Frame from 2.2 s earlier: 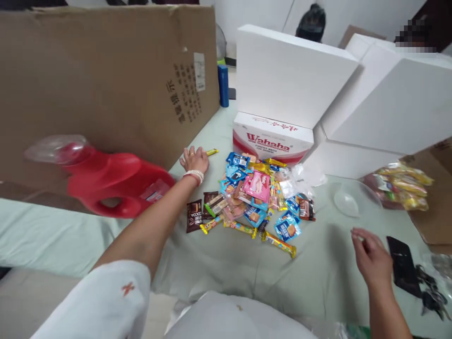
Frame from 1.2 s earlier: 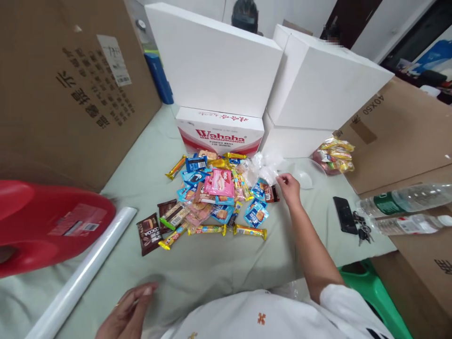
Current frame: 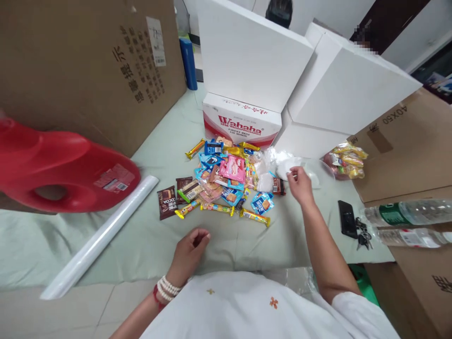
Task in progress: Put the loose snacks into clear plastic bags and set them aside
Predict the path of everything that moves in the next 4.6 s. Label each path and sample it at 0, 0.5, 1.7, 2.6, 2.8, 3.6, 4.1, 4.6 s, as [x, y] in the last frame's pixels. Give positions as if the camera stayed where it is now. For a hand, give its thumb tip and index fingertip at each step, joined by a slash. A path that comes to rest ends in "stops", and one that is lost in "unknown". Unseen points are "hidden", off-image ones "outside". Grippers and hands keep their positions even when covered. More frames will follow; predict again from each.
clear plastic film bag: hidden [265, 190] [236, 226] [240, 231] [244, 224] [242, 225] [238, 225] [244, 230]
left hand: [212, 232]/[210, 236] [219, 225]/[219, 227] [236, 225]/[232, 224] [217, 221]/[212, 223] [225, 220]/[222, 230] [239, 229]/[235, 234] [225, 224]/[219, 220] [229, 208]/[224, 210]
right hand: [285, 174]/[287, 171] [273, 195]/[273, 194] [236, 227]/[236, 231] [262, 222]/[262, 226] [261, 228]/[259, 231] [245, 227]/[247, 232] [249, 234]/[251, 241] [254, 247]/[251, 250]

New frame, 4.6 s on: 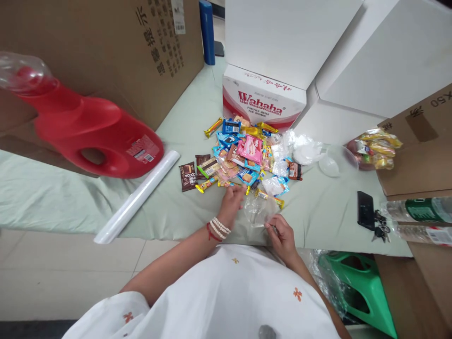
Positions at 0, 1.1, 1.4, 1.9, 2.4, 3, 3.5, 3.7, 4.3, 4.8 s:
clear plastic film bag: [258, 209] [242, 190] [237, 190] [224, 198] [245, 211] [233, 204] [226, 209] [222, 208] [232, 206] [234, 204]
left hand: [246, 187]/[239, 189] [218, 172]/[222, 186] [217, 179]/[228, 188] [186, 169]/[198, 175] [228, 182]/[239, 183] [217, 183]/[215, 182] [215, 200]/[209, 203] [209, 191]/[203, 197] [212, 192]/[211, 199] [202, 200]/[202, 197]
right hand: [268, 225]/[264, 227] [270, 200]/[270, 205] [264, 206]/[268, 191] [262, 231]/[256, 229] [241, 205]/[245, 190] [275, 192]/[272, 194] [242, 205]/[243, 202] [258, 200]/[257, 197] [258, 206]/[255, 214] [275, 199]/[270, 201]

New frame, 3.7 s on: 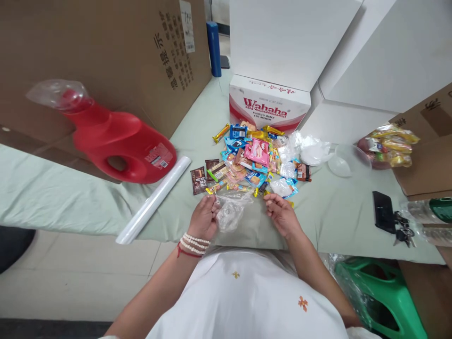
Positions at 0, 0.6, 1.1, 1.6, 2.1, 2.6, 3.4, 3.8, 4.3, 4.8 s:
clear plastic film bag: [232, 208] [243, 203] [245, 201] [245, 202] [250, 214] [264, 216] [243, 219] stops
pink snack packet: [257, 152] [257, 152] [257, 152] [257, 152] [257, 152] [257, 152] [258, 145] [254, 154] [285, 164] [310, 202]
left hand: [219, 192]/[213, 199] [222, 193]/[222, 200] [213, 201]/[213, 199] [226, 209]/[221, 215] [199, 213]/[197, 217] [239, 221]/[243, 205] [234, 218]/[235, 200] stops
right hand: [267, 201]/[266, 198] [267, 207]/[265, 215] [284, 200]/[279, 203] [281, 199]/[280, 203] [280, 207]/[279, 211] [294, 210]/[288, 204] [253, 152]/[264, 143] [257, 165]/[255, 150] [289, 172]/[290, 150] [312, 206]/[313, 192]

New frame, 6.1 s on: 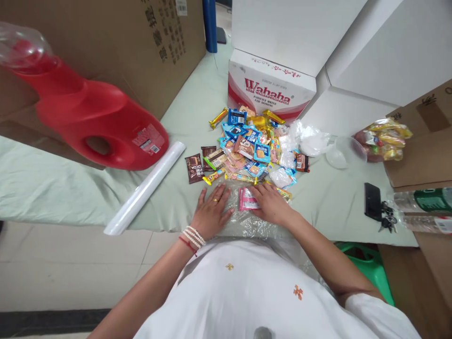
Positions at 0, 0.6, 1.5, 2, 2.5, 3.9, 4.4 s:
clear plastic film bag: [249, 217] [257, 206] [246, 202] [262, 203] [257, 196] [255, 193] [265, 191]
pink snack packet: [249, 199] [259, 200] [259, 200] [259, 200] [255, 199] [253, 197] [256, 196]
left hand: [232, 208]/[232, 189] [213, 230]/[220, 230] [209, 194]/[203, 181] [252, 208]/[258, 201] [243, 199]/[245, 198] [241, 192]/[227, 179] [252, 179]/[250, 188]
right hand: [252, 210]/[247, 188] [285, 233]/[281, 233] [258, 181]/[259, 161] [259, 176]/[258, 177] [260, 209]/[249, 204] [259, 210]/[246, 207] [255, 210]/[245, 208]

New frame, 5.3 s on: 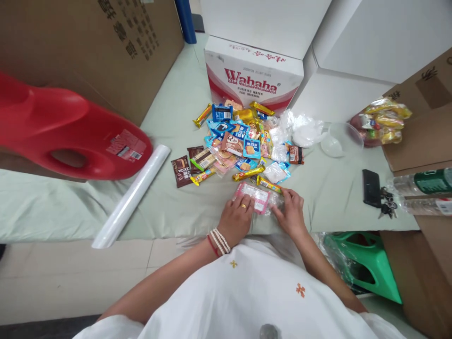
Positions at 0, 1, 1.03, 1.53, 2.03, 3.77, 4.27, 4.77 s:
clear plastic film bag: [258, 199] [260, 203] [260, 202] [243, 193] [244, 188] [328, 139] stops
pink snack packet: [253, 198] [252, 199] [251, 198] [242, 193] [243, 188] [328, 139] stops
clear plastic film bag: hidden hidden hidden hidden [277, 171] [277, 171] [278, 171] [271, 197]
left hand: [249, 211]/[255, 199] [249, 210]/[256, 200] [249, 210]/[256, 200] [249, 212]/[257, 203] [231, 220]/[234, 207] [205, 216]/[208, 212] [205, 217]/[209, 215] [267, 196]/[267, 197]
right hand: [275, 202]/[279, 192] [276, 205]/[285, 203] [275, 204]/[284, 202] [254, 194]/[251, 195] [241, 210]/[241, 191] [335, 128]/[339, 128] [284, 174]/[285, 177] [271, 197]/[270, 198]

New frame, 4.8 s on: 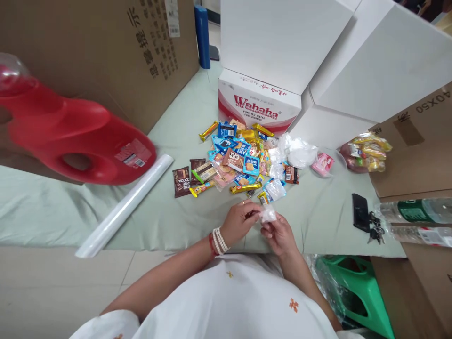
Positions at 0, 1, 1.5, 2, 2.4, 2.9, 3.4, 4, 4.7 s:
clear plastic film bag: [267, 215] [254, 208] [242, 203] [246, 207] [248, 213] [242, 212] [243, 215] [244, 220] [234, 214]
left hand: [263, 213]/[263, 214] [241, 204]/[238, 211] [229, 206]/[226, 210] [235, 195]/[236, 202] [243, 203]/[244, 212] [228, 203]/[235, 205] [231, 214]/[225, 189] [229, 197]/[225, 206] [232, 198]/[230, 200]
right hand: [267, 214]/[266, 216] [288, 198]/[287, 203] [256, 204]/[256, 205] [262, 215]/[261, 214] [258, 214]/[264, 200] [259, 207]/[263, 198] [256, 214]/[254, 215] [269, 213]/[267, 212] [239, 213]/[240, 218]

